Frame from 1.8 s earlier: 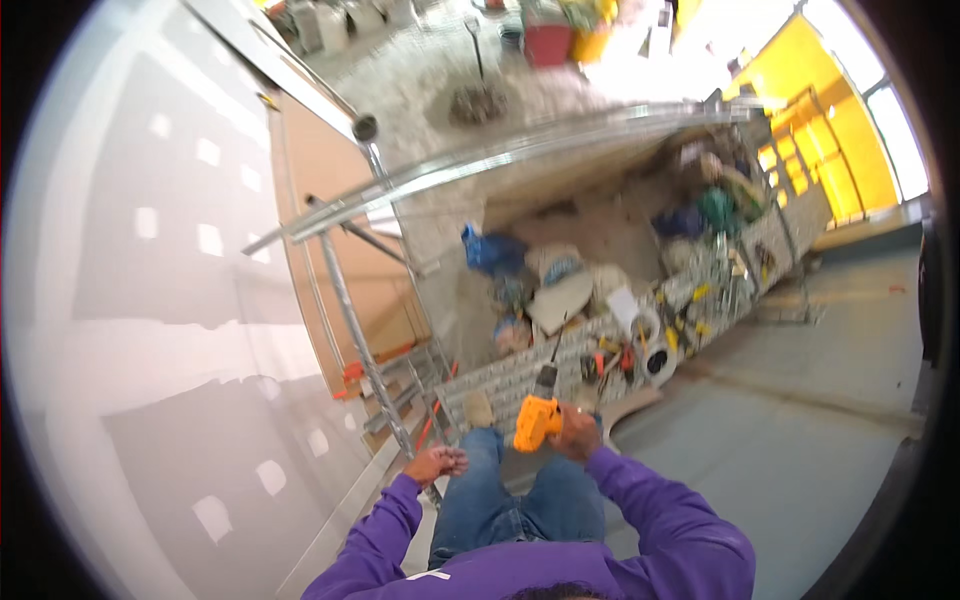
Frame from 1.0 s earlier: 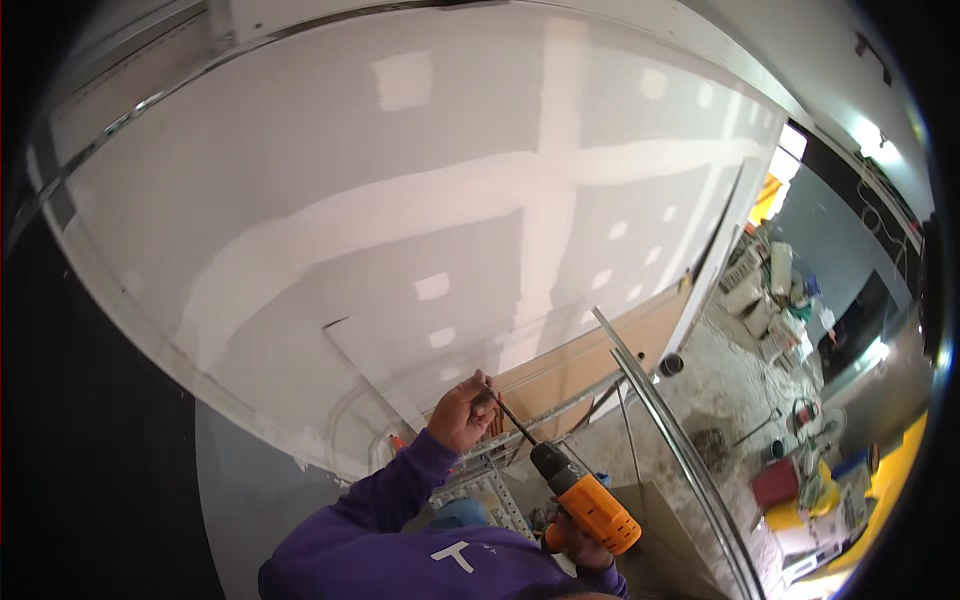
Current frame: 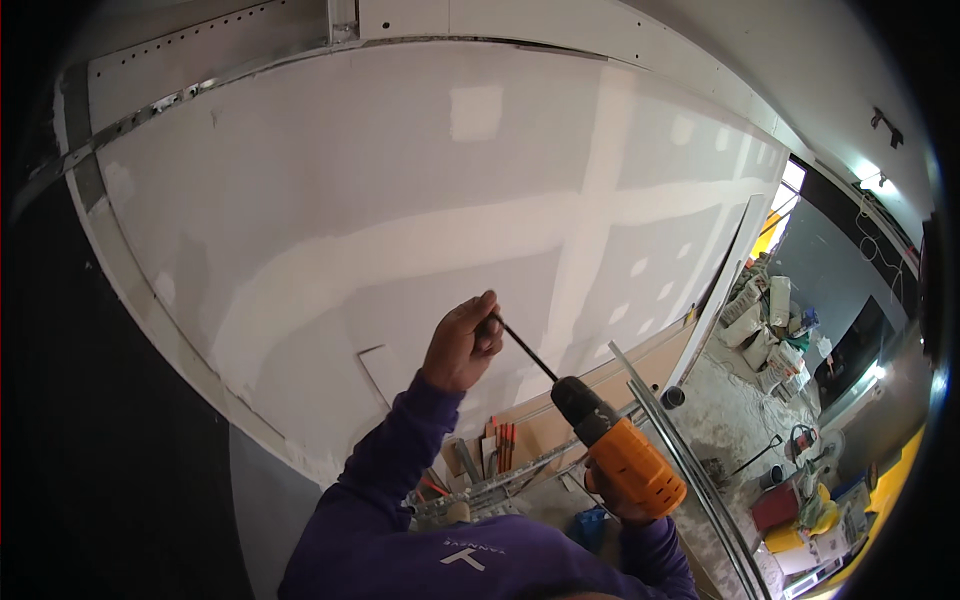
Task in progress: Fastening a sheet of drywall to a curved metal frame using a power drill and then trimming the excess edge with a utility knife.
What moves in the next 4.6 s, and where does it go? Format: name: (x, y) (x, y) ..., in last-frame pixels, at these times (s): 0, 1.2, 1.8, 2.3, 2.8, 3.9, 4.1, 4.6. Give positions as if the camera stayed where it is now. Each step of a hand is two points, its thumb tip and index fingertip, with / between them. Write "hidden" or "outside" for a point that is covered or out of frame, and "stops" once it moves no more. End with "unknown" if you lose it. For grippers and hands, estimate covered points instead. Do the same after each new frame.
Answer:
orange cordless drill: (627, 457) (717, 120) (717, 116) (723, 99) (716, 92) (677, 100) (669, 119) (655, 127)
small black screw: (492, 313) (486, 21) (485, 22) (479, 22) stops
left hand: (495, 291)/(497, 313) (430, 24)/(415, 51) (453, 21)/(445, 24) (448, 20)/(433, 20) (441, 19)/(432, 22) (444, 21)/(434, 19) (445, 23)/(439, 20) (450, 23)/(444, 22)
right hand: (597, 460)/(595, 438) (669, 147)/(666, 115) (674, 131)/(666, 109) (674, 114)/(661, 112) (659, 123)/(648, 115) (630, 151)/(618, 119) (702, 153)/(647, 107) (702, 164)/(642, 109)

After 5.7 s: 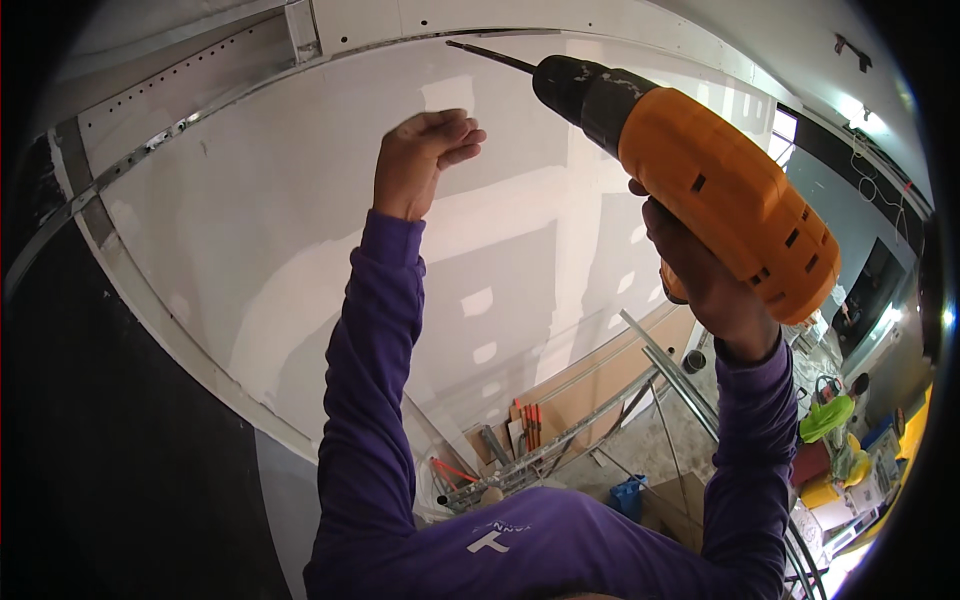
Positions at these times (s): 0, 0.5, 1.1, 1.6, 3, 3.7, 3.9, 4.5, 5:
orange cordless drill: (705, 183) (706, 196) (692, 158) (707, 105) (636, 59) (639, 59) (635, 50) (628, 57) (632, 63)
left hand: (452, 118)/(455, 113) (400, 36)/(415, 36) (387, 34)/(405, 32) (427, 4)/(449, 16) outside outside stops
right hand: (650, 230)/(639, 199) (659, 227)/(641, 203) (623, 203)/(619, 168) (635, 132)/(634, 107) (575, 11)/outside outside outside outside outside

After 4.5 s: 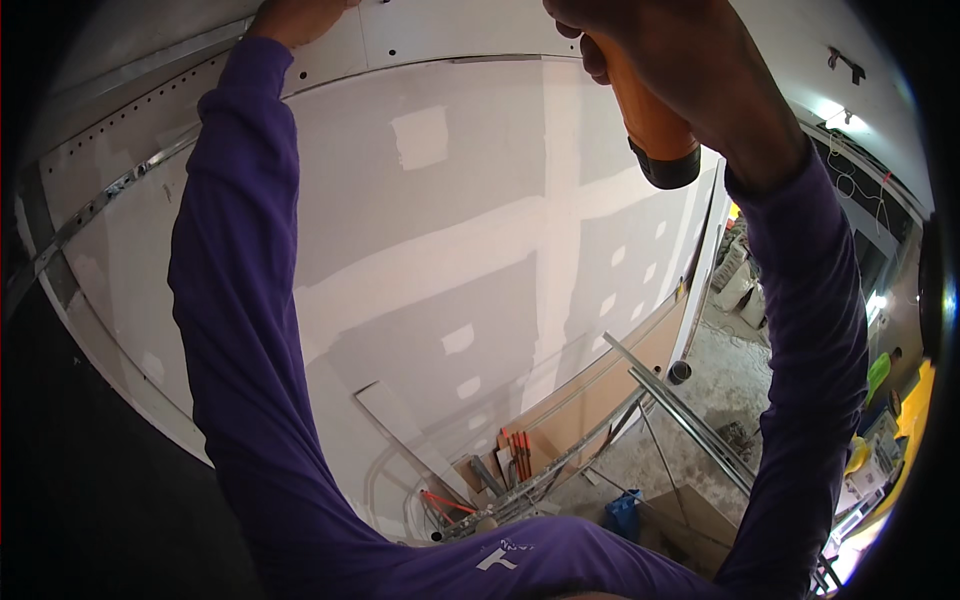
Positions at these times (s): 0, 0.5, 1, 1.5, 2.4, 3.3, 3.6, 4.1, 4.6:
orange cordless drill: (651, 105) (652, 112) (637, 105) (622, 19) (627, 472) outside outside outside (712, 556)
left hand: outside/(340, 6) outside/(341, 6) outside/(342, 5) outside/(346, 3) (487, 325)/(492, 314) (590, 511)/(585, 506) (575, 525)/(570, 520) (578, 537)/(575, 530) (585, 492)/(580, 495)
right hand: (577, 11)/outside (563, 17)/outside (551, 23)/(552, 3) (548, 47)/(540, 21) (610, 490)/(632, 457) outside outside outside (699, 563)/(704, 555)

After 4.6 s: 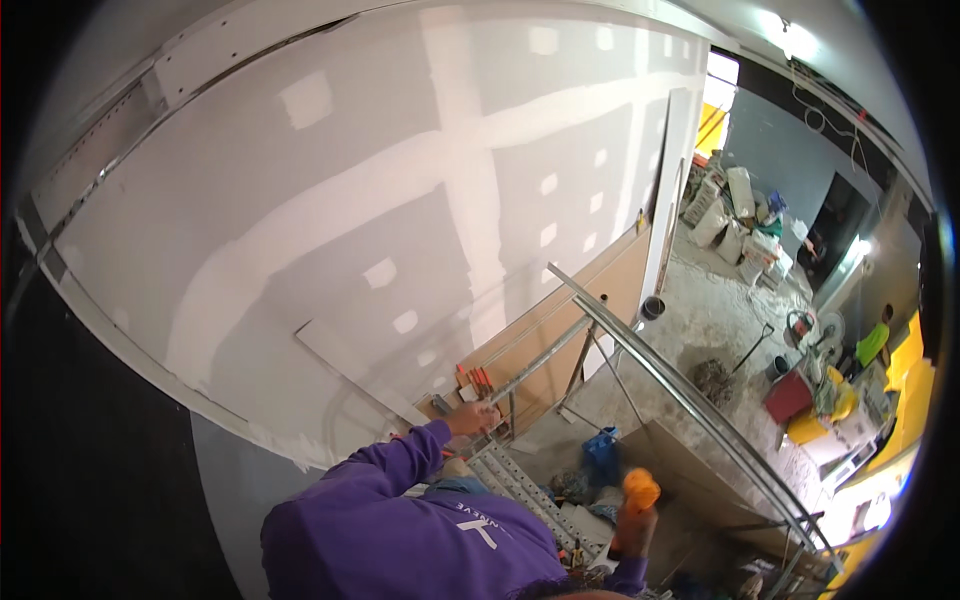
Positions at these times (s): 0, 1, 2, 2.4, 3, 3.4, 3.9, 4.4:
orange cordless drill: (639, 498) (301, 64) (267, 56) (273, 57) (286, 63) (287, 85) (226, 106) (172, 91)
left hand: (497, 415)/(496, 418) (246, 48)/(267, 36) (243, 60)/(261, 42) (247, 73)/(259, 59) (223, 68)/(232, 60) (220, 72)/(230, 62) (189, 109)/(208, 82) (195, 108)/(220, 78)
right hand: (624, 505)/(630, 495) (289, 89)/(301, 67) (254, 74)/(278, 54) (267, 96)/(280, 72) (281, 116)/(289, 92) (282, 136)/(283, 104) (234, 147)/(234, 126) (184, 119)/(193, 84)

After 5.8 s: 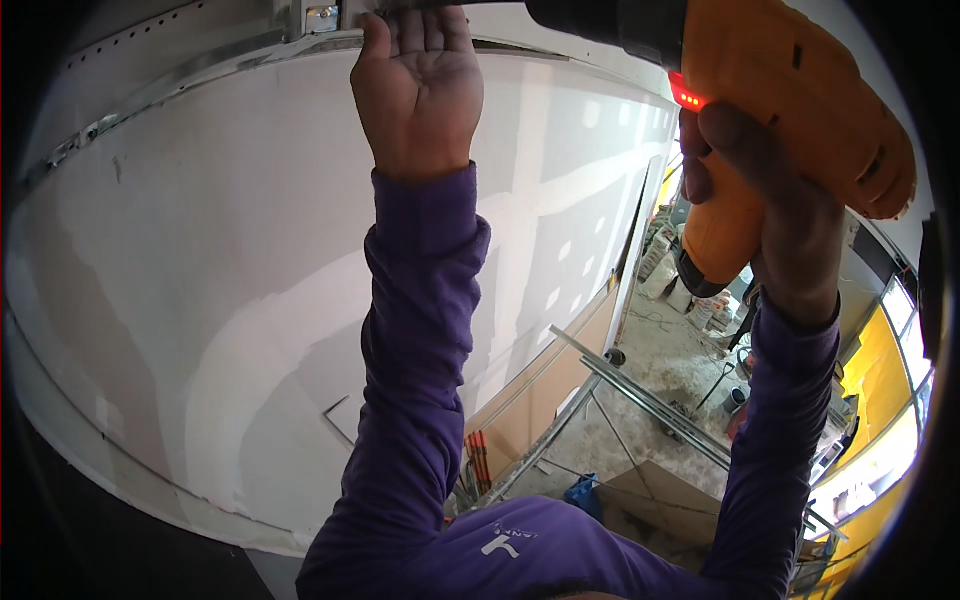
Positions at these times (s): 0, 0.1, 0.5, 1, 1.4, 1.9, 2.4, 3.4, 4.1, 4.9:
orange cordless drill: (768, 97) (778, 100) (802, 86) (757, 39) (753, 30) (767, 27) (783, 51) (696, 507) (740, 589) outside
left hand: (367, 14)/outside (372, 11)/outside (392, 7)/(419, 3) (430, 42)/(441, 36) (485, 67)/(478, 53) (495, 47)/(488, 43) outside (535, 460)/(542, 459) (683, 485)/(684, 488) (629, 550)/(623, 541)
right hand: (724, 112)/(705, 103) (727, 132)/(709, 108) (759, 74)/(730, 30) (706, 19)/outside outside outside (733, 28)/(705, 6) (662, 538)/(665, 498) outside/(726, 587) outside

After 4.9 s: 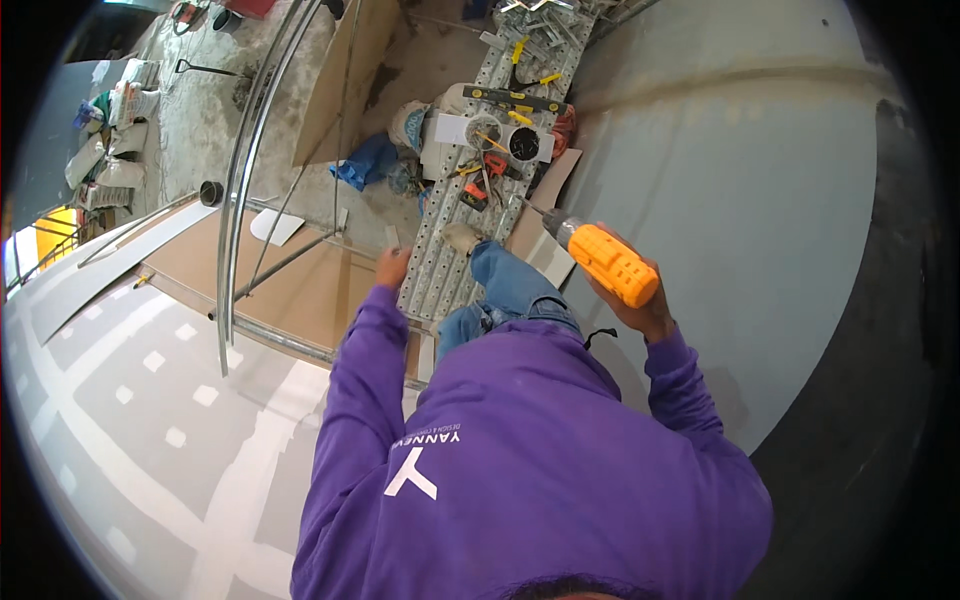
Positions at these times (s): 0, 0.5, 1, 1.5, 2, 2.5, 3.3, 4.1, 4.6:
orange cordless drill: (605, 261) (503, 247) (524, 221) (541, 213) (514, 173) (514, 178) (444, 320) stops
slim utility knife: hidden hidden (522, 197) (522, 197) (438, 223) (433, 283) (326, 351) (362, 514) (358, 523)
left hand: (437, 240)/(425, 237) (438, 399)/(436, 381) (470, 276)/(466, 278) (524, 168)/(516, 165) (438, 219)/(434, 212) (427, 276)/(425, 270) (323, 393)/(299, 383) unknown
right hand: (608, 276)/(620, 228) (527, 258)/(514, 227) (523, 240)/(541, 215) (539, 226)/(559, 205) (503, 182)/(523, 183) (510, 181)/(533, 184) (356, 344)/(344, 335) (372, 524)/(355, 523) (363, 543)/(349, 541)

